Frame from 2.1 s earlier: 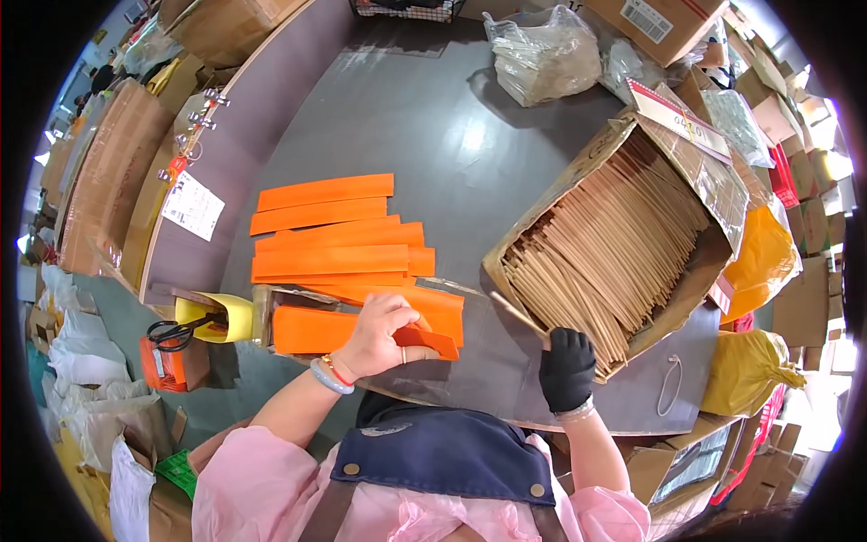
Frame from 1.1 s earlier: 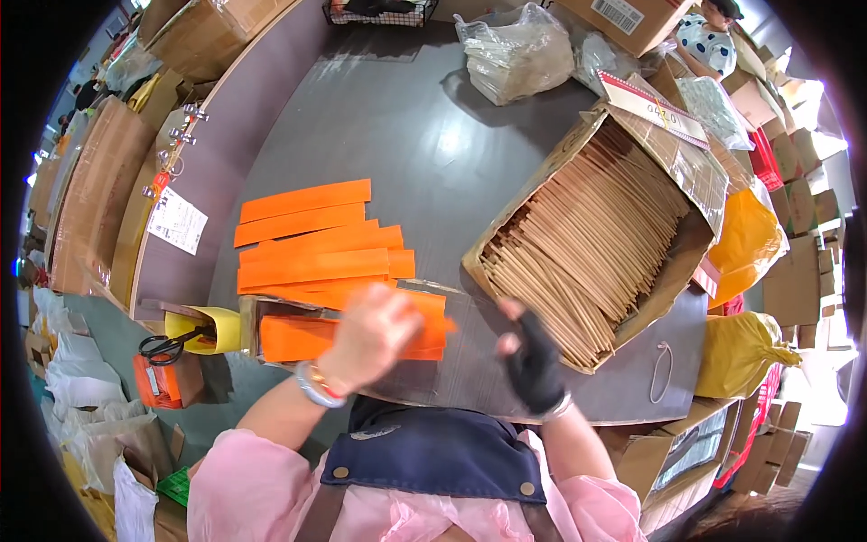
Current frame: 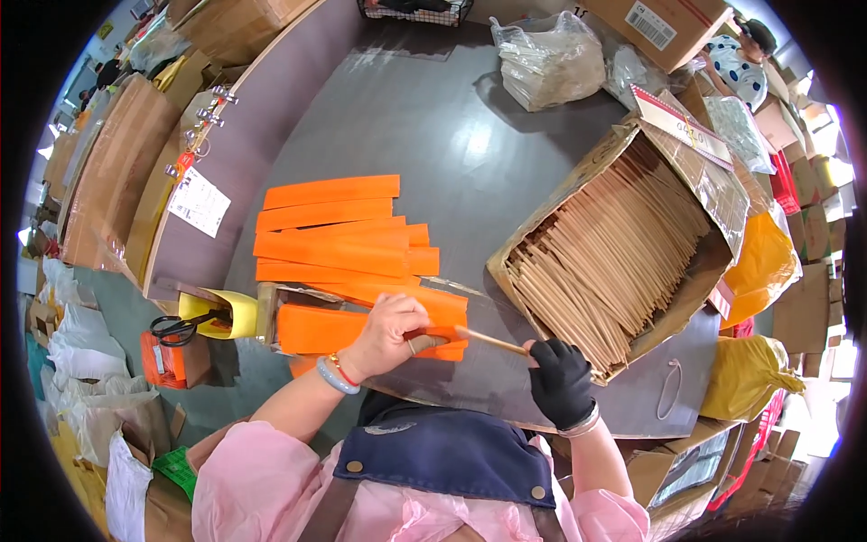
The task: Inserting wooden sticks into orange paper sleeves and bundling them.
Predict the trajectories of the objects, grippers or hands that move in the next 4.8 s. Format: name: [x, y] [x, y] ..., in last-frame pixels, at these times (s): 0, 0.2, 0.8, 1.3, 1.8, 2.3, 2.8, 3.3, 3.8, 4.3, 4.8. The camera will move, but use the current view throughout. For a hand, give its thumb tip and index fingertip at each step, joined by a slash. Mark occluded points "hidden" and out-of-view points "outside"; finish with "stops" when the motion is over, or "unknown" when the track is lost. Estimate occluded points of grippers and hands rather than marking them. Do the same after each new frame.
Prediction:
orange paper sleeve: [386, 339] [385, 336] [371, 339] [369, 342] [371, 334] [350, 209] stops
orange paper sleeve: hidden hidden hidden hidden hidden [371, 335] [396, 338] [382, 336] [350, 265] stops
pair of wooden sticks: hidden hidden hidden hidden hidden hidden [566, 302] [497, 355] hidden hidden hidden
left hand: [435, 342]/[427, 332] [442, 342]/[435, 333] [435, 346]/[437, 330] [438, 352]/[422, 338] [434, 342]/[435, 334] [433, 343]/[419, 326] [435, 356]/[422, 340] [438, 354]/[434, 343] [430, 318]/[421, 297] [437, 353]/[426, 326] [431, 348]/[419, 333]
right hand: [531, 364]/[528, 349] [541, 356]/[537, 344] [549, 365]/[544, 354] [539, 369]/[535, 356] [545, 341]/[557, 307] [581, 307]/[591, 295] [586, 318]/[591, 305] [527, 370]/[519, 356] [556, 323]/[575, 303] [564, 321]/[571, 317] [546, 353]/[549, 343]

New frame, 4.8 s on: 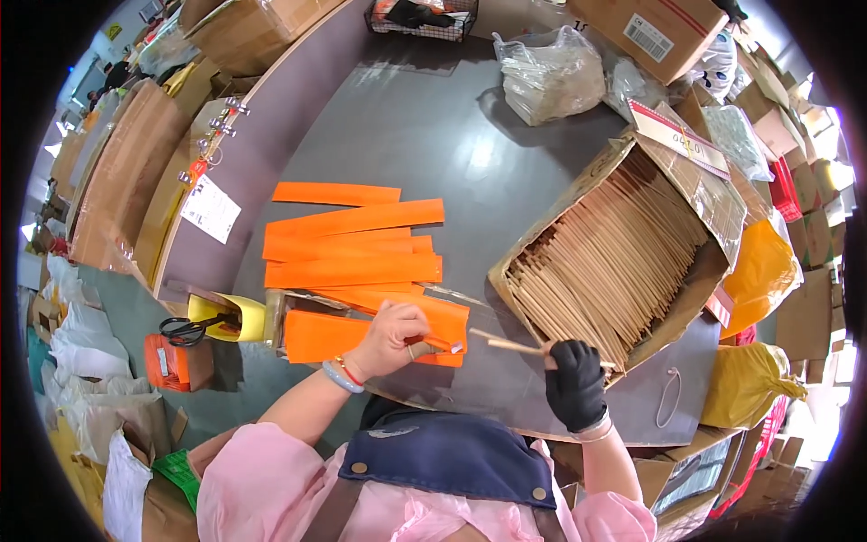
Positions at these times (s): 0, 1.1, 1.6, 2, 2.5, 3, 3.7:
orange paper sleeve: [406, 336] [341, 254] stops
orange paper sleeve: hidden [395, 340] [407, 340] [405, 337] [404, 337] [417, 350] [367, 276]
pair of wooden sticks: hidden hidden [551, 336] [511, 357] [509, 361] [482, 365] hidden
left hand: [434, 354]/[424, 340] [441, 350]/[427, 329] [434, 352]/[426, 339] [436, 349]/[430, 340] [431, 350]/[424, 341] [448, 359]/[448, 348] [441, 364]/[427, 338]
right hand: [546, 361]/[549, 351] [568, 328]/[574, 322] [569, 345]/[568, 332] [541, 378]/[532, 358] [541, 376]/[532, 363] [483, 375]/[490, 323] [552, 342]/[561, 335]

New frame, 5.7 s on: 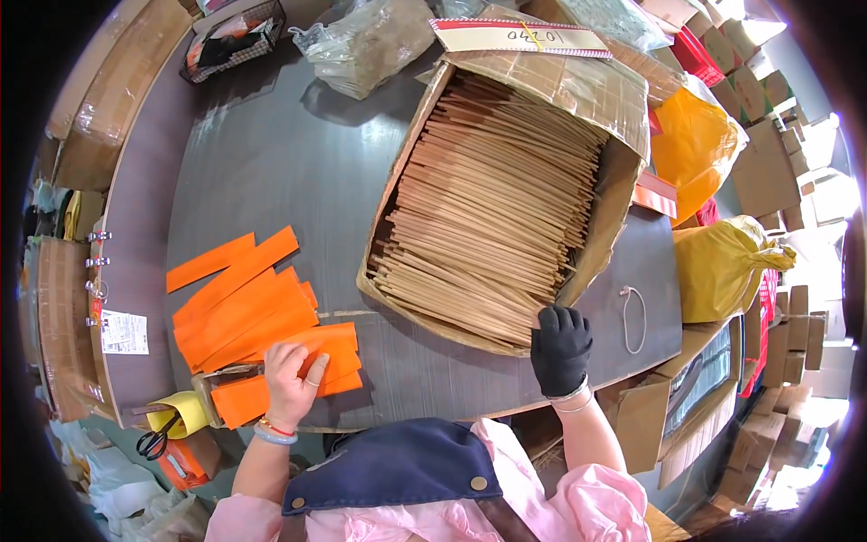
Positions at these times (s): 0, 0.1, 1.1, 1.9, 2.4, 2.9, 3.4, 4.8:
orange paper sleeve: [301, 379] [301, 381] [294, 378] [297, 379] [295, 376] [297, 383] [292, 387] [261, 332]
pair of wooden sticks: hidden hidden hidden hidden hidden [466, 281] [417, 350] hidden
left hand: [323, 361]/[308, 353] [322, 360]/[307, 354] [316, 352]/[307, 345] [337, 371]/[314, 354] [333, 374]/[316, 354] [341, 363]/[315, 358] [346, 377]/[329, 369] [344, 370]/[329, 352]
right hand: [537, 326]/[539, 319] [538, 330]/[541, 322] [572, 485]/[567, 483] [466, 294]/[478, 251] [452, 306]/[456, 274] [476, 295]/[476, 281] [452, 360]/[427, 340] [475, 299]/[475, 288]

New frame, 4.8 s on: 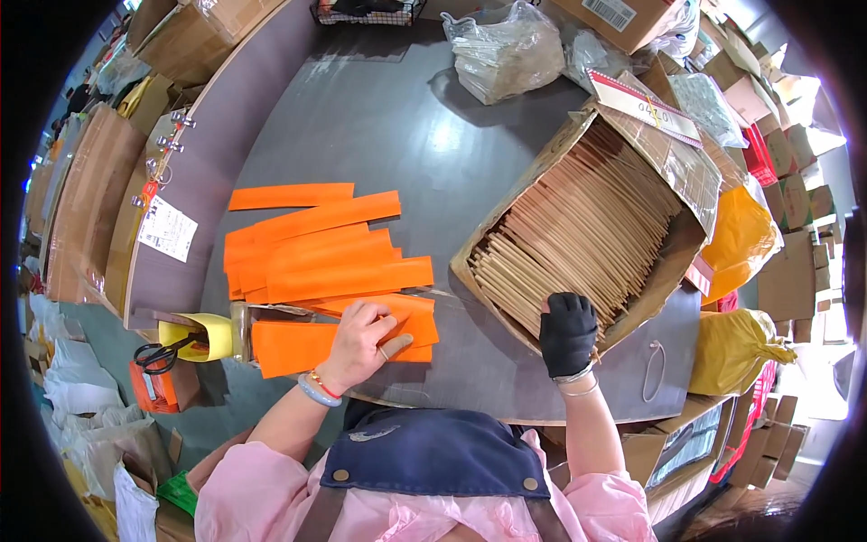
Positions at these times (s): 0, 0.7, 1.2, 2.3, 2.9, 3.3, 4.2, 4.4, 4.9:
orange paper sleeve: [349, 341] [342, 340] [350, 336] [367, 327] [367, 304] [365, 301] [353, 285] stops
left hand: [407, 343]/[397, 321] [397, 337]/[389, 315] [405, 337]/[394, 319] [405, 347]/[399, 335] [401, 304]/[401, 284] [400, 306]/[392, 294] [374, 316]/[374, 296] [363, 332]/[365, 313] [382, 341]/[384, 322]
right hand: [543, 313]/[548, 304] [567, 459]/[572, 458] [543, 358]/[552, 347] [518, 360]/[514, 352] [513, 337]/[517, 318] [553, 329]/[556, 324] [579, 444]/[589, 434] [571, 507]/[569, 500] [539, 333]/[548, 315]

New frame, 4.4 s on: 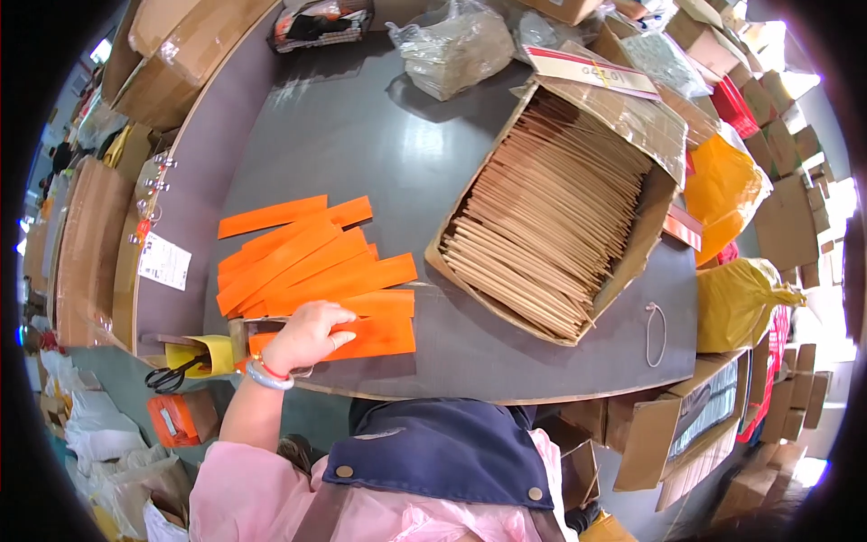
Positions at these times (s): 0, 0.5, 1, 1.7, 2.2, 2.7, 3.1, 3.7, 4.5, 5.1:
orange paper sleeve: hidden [359, 338] [363, 341] [365, 340] [356, 342] [370, 348] [256, 279] stops
orange paper sleeve: hidden hidden hidden hidden hidden hidden [332, 352] [354, 354] [331, 357] [327, 359]
pair of wooden sticks: hidden hidden hidden [486, 315] [462, 346] hidden hidden hidden hidden hidden
wooden stick: hidden hidden hidden [485, 312] [462, 331] [445, 384] [471, 353] hidden hidden hidden
pair of wooden sticks: hidden hidden hidden hidden hidden hidden hidden [500, 304] [467, 345] [472, 341]
left hand: [350, 339]/[350, 319] [370, 344]/[368, 326] [387, 350]/[373, 340] [385, 345]/[373, 335] [384, 353]/[374, 341] [422, 364]/[427, 358] [390, 342]/[383, 329] [396, 359]/[385, 349] [390, 355]/[384, 347] [393, 348]/[393, 339]
right hand: [587, 482]/[585, 475] [525, 316]/[532, 297] [517, 308]/[530, 293] [526, 331]/[521, 321] [499, 356]/[492, 340] [461, 361]/[462, 312] [500, 369]/[503, 363] [530, 322]/[533, 315] [499, 355]/[495, 346] [502, 351]/[498, 342]

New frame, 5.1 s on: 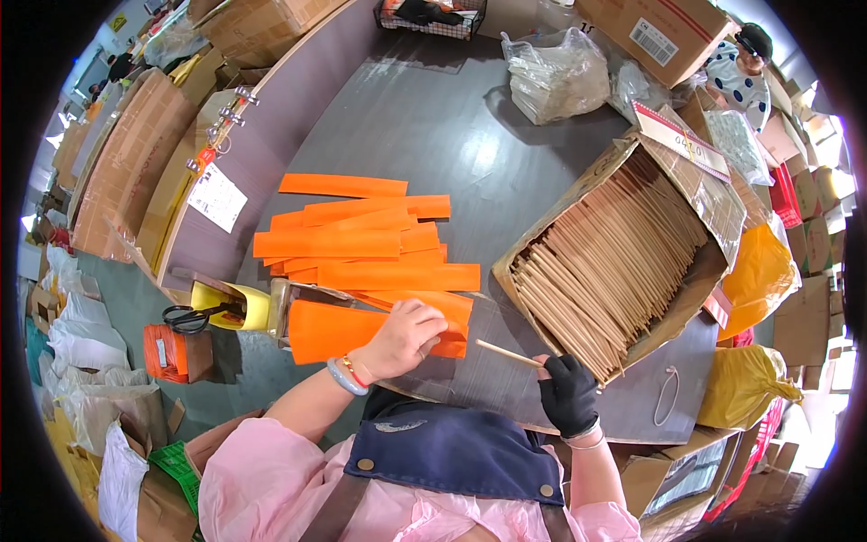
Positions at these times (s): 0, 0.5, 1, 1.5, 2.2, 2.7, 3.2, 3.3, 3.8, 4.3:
orange paper sleeve: [379, 335] [378, 336] [389, 317] [378, 255] stops
orange paper sleeve: hidden hidden hidden [384, 329] [408, 327] [395, 313] [373, 270] stops
orange paper sleeve: hidden hidden hidden hidden hidden hidden [390, 331] [391, 329] [413, 332] [384, 333]
pair of wooden sticks: [515, 355] [502, 359] [502, 342] hidden hidden hidden hidden hidden hidden hidden
pair of wooden sticks: hidden hidden hidden hidden hidden hidden hidden hidden [577, 300] [513, 352]
left hand: [440, 343]/[443, 334] [438, 349]/[435, 339] [453, 342]/[458, 334] [439, 342]/[433, 324] [438, 349]/[430, 336] [444, 334]/[448, 328] [437, 343]/[435, 320] [437, 341]/[431, 323] [438, 348]/[424, 329] [436, 345]/[432, 332]
right hand: [540, 371]/[538, 361] [529, 371]/[528, 362] [537, 349]/[553, 309] [578, 324]/[586, 309] [546, 368]/[542, 363] [528, 347]/[535, 313] [577, 327]/[589, 313] [577, 325]/[587, 315] [580, 325]/[592, 312] [544, 367]/[541, 358]

